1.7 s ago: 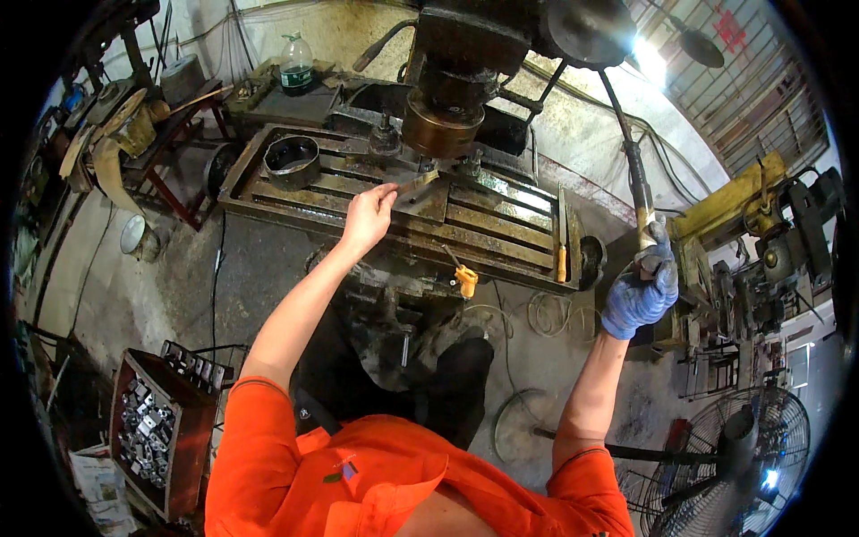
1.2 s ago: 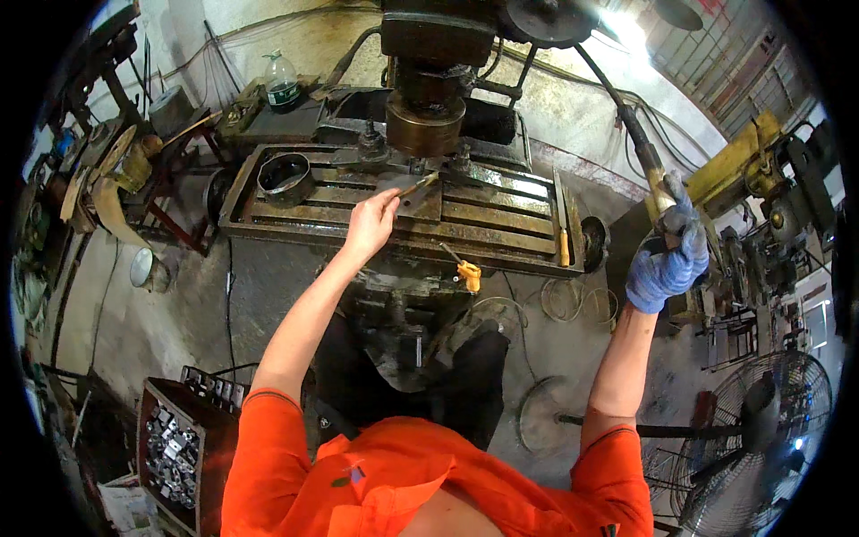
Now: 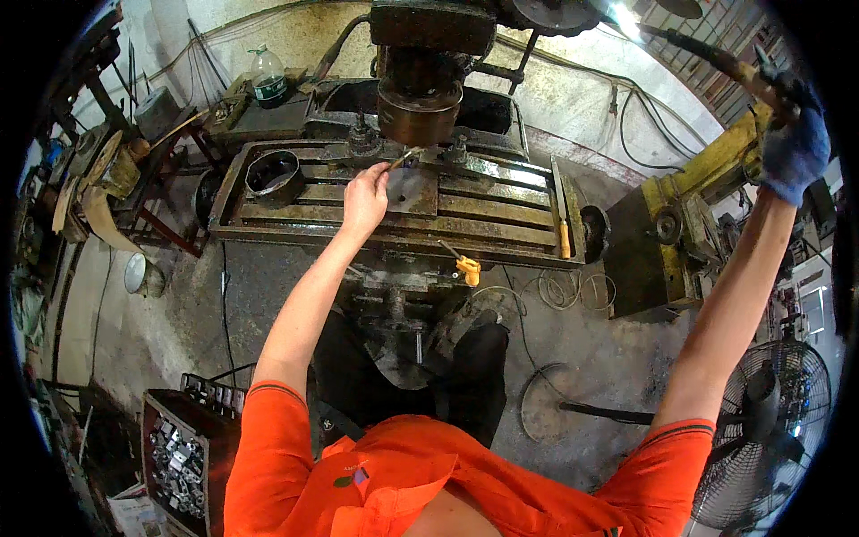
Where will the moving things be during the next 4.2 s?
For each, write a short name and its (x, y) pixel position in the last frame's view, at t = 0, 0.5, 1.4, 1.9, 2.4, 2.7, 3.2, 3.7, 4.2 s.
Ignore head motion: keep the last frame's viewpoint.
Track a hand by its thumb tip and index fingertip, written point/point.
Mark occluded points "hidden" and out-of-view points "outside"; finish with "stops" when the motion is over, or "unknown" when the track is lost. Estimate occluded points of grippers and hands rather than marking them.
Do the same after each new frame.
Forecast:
small wooden-handled brush: (399, 162) (350, 165) (276, 179) stops
yellow air blow gun: (466, 266) (466, 266) (466, 259) (480, 244) (426, 188) (459, 229) (413, 312) (433, 307) (414, 318)
left hand: (383, 175)/(383, 167) (325, 186)/(327, 174) (270, 211)/(262, 193) (275, 261)/(272, 245) (276, 270)/(272, 254) (297, 274)/(297, 259) (355, 290)/(362, 269) (176, 375)/(169, 350) (176, 431)/(170, 423)

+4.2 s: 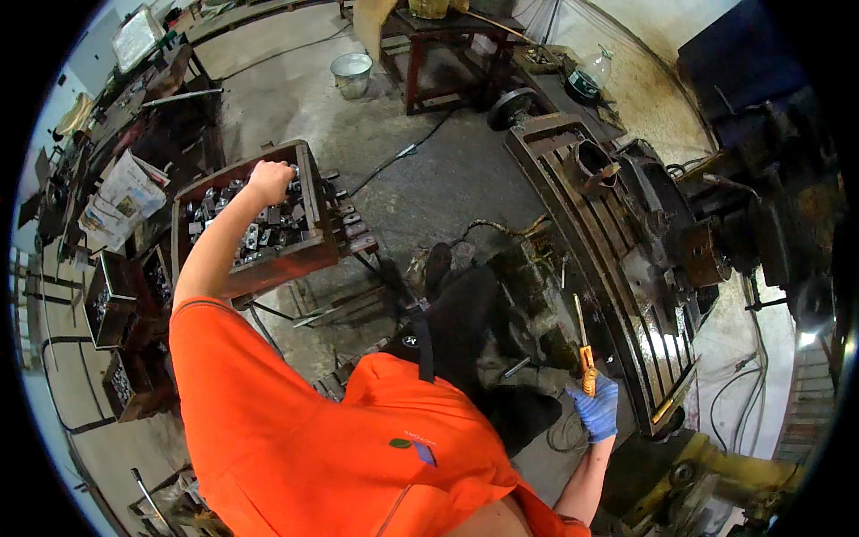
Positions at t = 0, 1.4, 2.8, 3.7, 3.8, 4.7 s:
yellow air blow gun: (587, 360) (664, 366) (615, 360) stops
small metal block: (293, 172) (647, 265) (655, 271) (661, 264) stops
left hand: (279, 192)/(283, 182) (638, 277)/(635, 263) (643, 271)/(649, 266) (650, 267)/(657, 254) (647, 261)/(654, 248) (653, 266)/(646, 251)
right hand: (567, 386)/(575, 377) (643, 372)/(642, 372) (597, 421)/(601, 417) (726, 454)/(734, 450) unknown

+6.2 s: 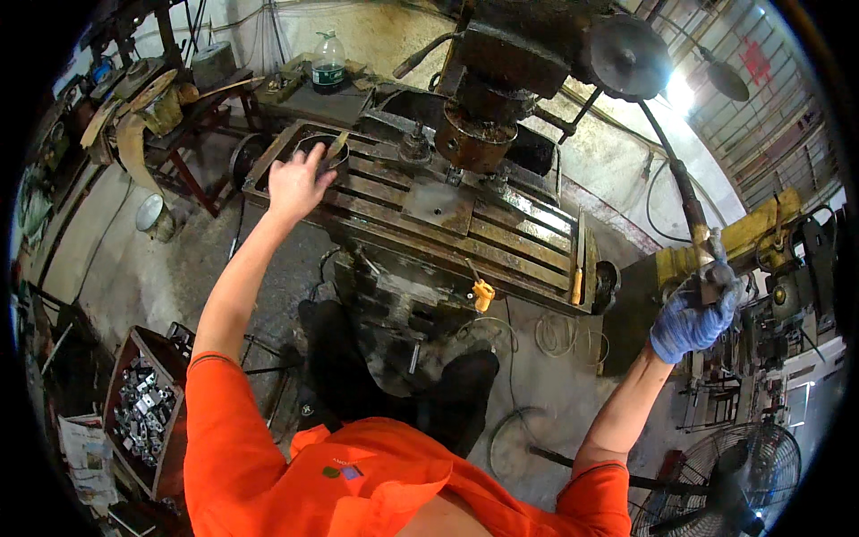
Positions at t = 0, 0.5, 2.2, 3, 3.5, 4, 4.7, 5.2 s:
small wooden-handled brush: (330, 152) (316, 158) (433, 178) (408, 180) (329, 146) (327, 156) stops
long drill press feed lever: (686, 192) (693, 192) (686, 196) (673, 196) (660, 201) (672, 201) (702, 197) (749, 148)
left hand: (330, 173)/(322, 146) (309, 161)/(306, 160) (425, 175)/(423, 173) (398, 181)/(397, 177) (319, 160)/(318, 149) (312, 171)/(304, 152) (165, 224)/(161, 222) (173, 219)/(170, 218)
right hand: (729, 288)/(720, 253) (727, 279)/(716, 262) (732, 290)/(709, 276) (712, 294)/(686, 284) (685, 300)/(665, 289) (707, 296)/(684, 284) (752, 274)/(730, 257) (801, 180)/(812, 165)

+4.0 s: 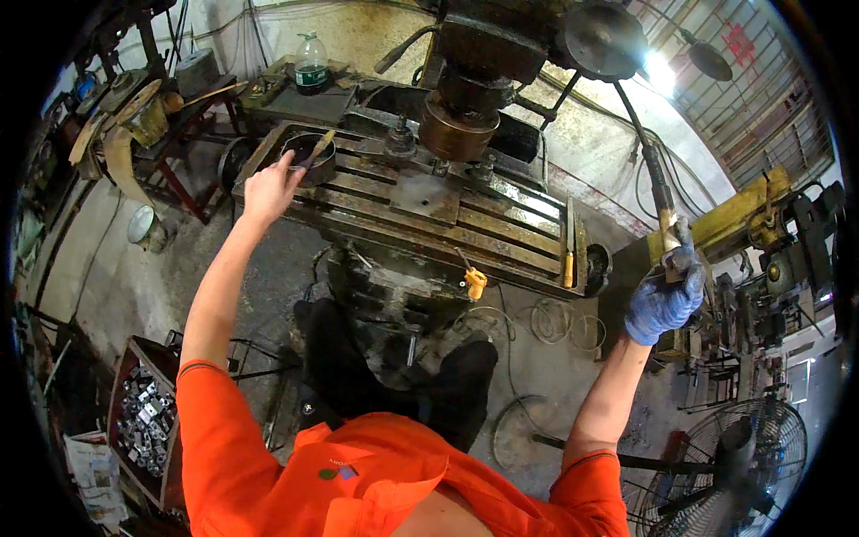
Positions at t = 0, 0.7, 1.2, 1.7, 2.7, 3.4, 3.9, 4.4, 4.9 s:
yellow air blow gun: (474, 278) (474, 278) (474, 278) (474, 278) (519, 265) (464, 214) (441, 323) (491, 277) (473, 273)
long drill press feed lever: (656, 177) (686, 172) (732, 123) (742, 93) stops
small metal block: hidden hidden hidden hidden (159, 398) (127, 376) (347, 251) (415, 208) (427, 191)
left hand: (300, 170)/(291, 152) (157, 231)/(153, 230) (165, 226)/(162, 226) (124, 335)/(121, 336) (170, 399)/(158, 384) (134, 367)/(131, 372) (335, 239)/(344, 243) (419, 209)/(407, 215) (423, 203)/(424, 191)
right hand: (698, 270)/(674, 259) (741, 245)/(718, 229) (787, 152)/(797, 137) (533, 287)/(530, 285) (506, 293)/(519, 268) (468, 238)/(487, 243) (459, 352)/(473, 338) (489, 306)/(492, 289) (464, 284)/(469, 278)

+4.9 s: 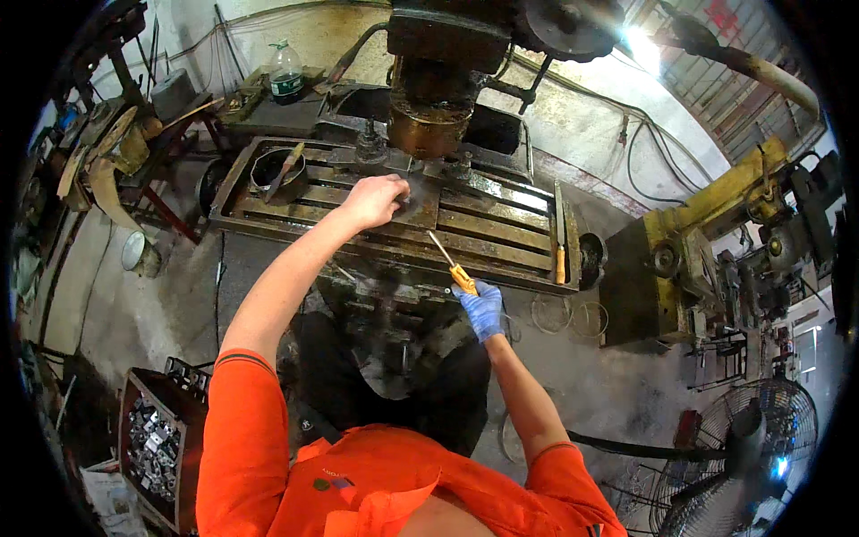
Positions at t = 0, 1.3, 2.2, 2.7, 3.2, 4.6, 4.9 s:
long drill press feed lever: (735, 59) (735, 59) (661, 151) (664, 157) (649, 158) (658, 165) (664, 160)
small metal block: (401, 196) (414, 165) (408, 165) (407, 167) (414, 170) hidden hidden
left hand: (400, 209)/(400, 196) (410, 175)/(404, 157) (413, 177)/(399, 172) (406, 175)/(400, 164) (354, 205)/(355, 196) (171, 301)/(169, 292) (129, 386)/(127, 385)
right hand: (451, 288)/(457, 280) (712, 222)/(715, 198) (729, 264)/(706, 253) (718, 258)/(697, 248) (700, 262)/(673, 264) (693, 245)/(698, 230) (702, 224)/(709, 210)

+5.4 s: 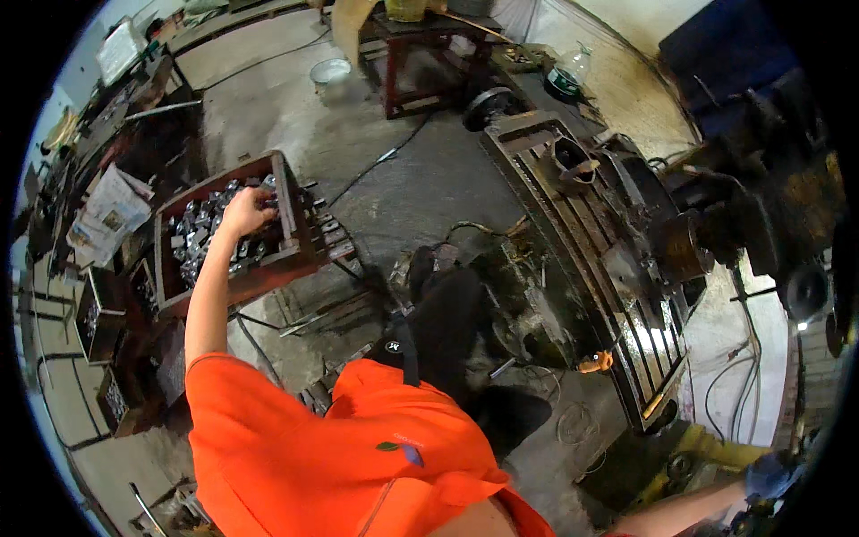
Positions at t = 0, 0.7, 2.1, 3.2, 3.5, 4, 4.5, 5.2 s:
yellow air blow gun: (599, 360) (599, 360) (647, 301) (647, 358) (615, 341) (588, 343) stops
small metal block: (267, 203) (252, 178) (445, 178) (630, 260) (623, 261) (627, 260) stops
left hand: (273, 212)/(269, 196) (257, 160)/(258, 156) (449, 169)/(441, 169) (629, 266)/(624, 255) (620, 268)/(622, 257) (622, 265)/(626, 257) stops

